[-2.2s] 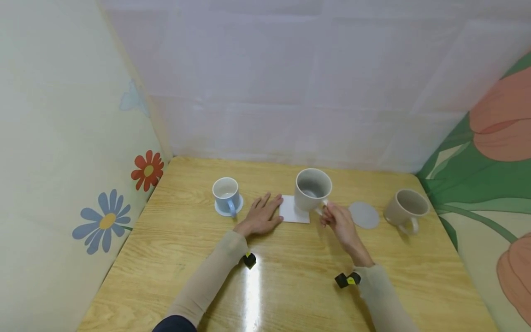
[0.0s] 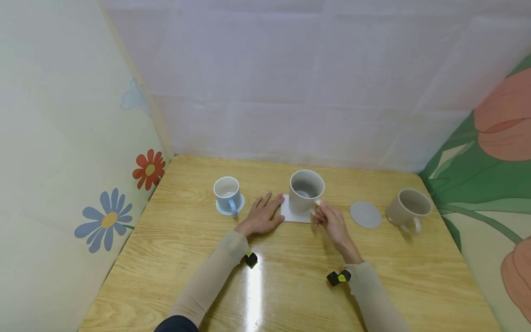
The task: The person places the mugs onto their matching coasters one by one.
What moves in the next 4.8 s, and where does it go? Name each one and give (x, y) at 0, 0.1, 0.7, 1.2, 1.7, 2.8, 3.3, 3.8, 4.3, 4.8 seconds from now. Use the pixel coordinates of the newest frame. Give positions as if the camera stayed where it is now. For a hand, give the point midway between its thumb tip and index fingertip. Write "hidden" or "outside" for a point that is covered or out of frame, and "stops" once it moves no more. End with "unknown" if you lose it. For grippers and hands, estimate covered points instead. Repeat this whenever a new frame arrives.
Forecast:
right hand: (327, 212) (327, 212) (324, 213) (321, 214) (321, 215) (321, 216) (317, 216) (317, 216) (325, 214) (337, 212)

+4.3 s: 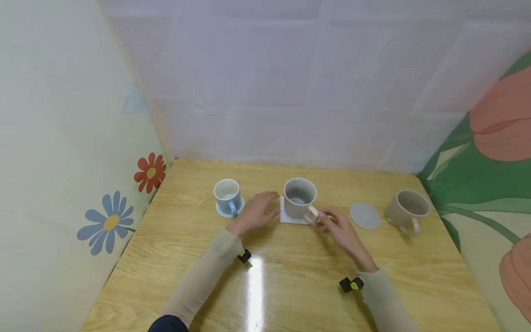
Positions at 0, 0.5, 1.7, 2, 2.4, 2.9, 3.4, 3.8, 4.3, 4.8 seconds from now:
left hand: (283, 203) (285, 192) unknown
right hand: (324, 215) (335, 213) (370, 213) (379, 212) (392, 213) (405, 215) (421, 219) (429, 220) (432, 225) (428, 228)

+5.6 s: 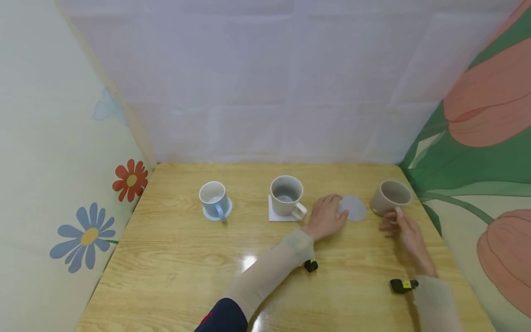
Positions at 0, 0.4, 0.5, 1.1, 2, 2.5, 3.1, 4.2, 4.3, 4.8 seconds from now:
right hand: (397, 216) (403, 218) (403, 218) (403, 217) (405, 219) (405, 219) (409, 217) (410, 215) (409, 215) (405, 215)

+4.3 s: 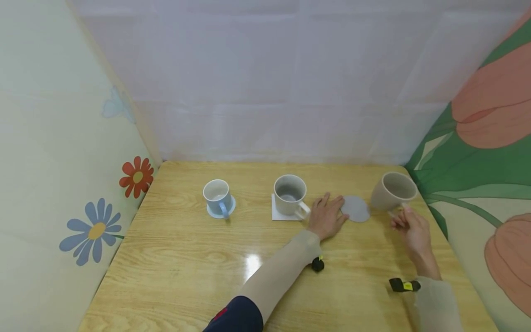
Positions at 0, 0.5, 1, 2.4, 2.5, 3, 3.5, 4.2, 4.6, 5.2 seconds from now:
taupe mug: (394, 191) (390, 190) (384, 190) (371, 194) (371, 194) (368, 195) (368, 196) stops
right hand: (414, 217) (410, 216) (405, 215) (391, 216) (390, 216) (387, 216) (385, 217) (382, 218) stops

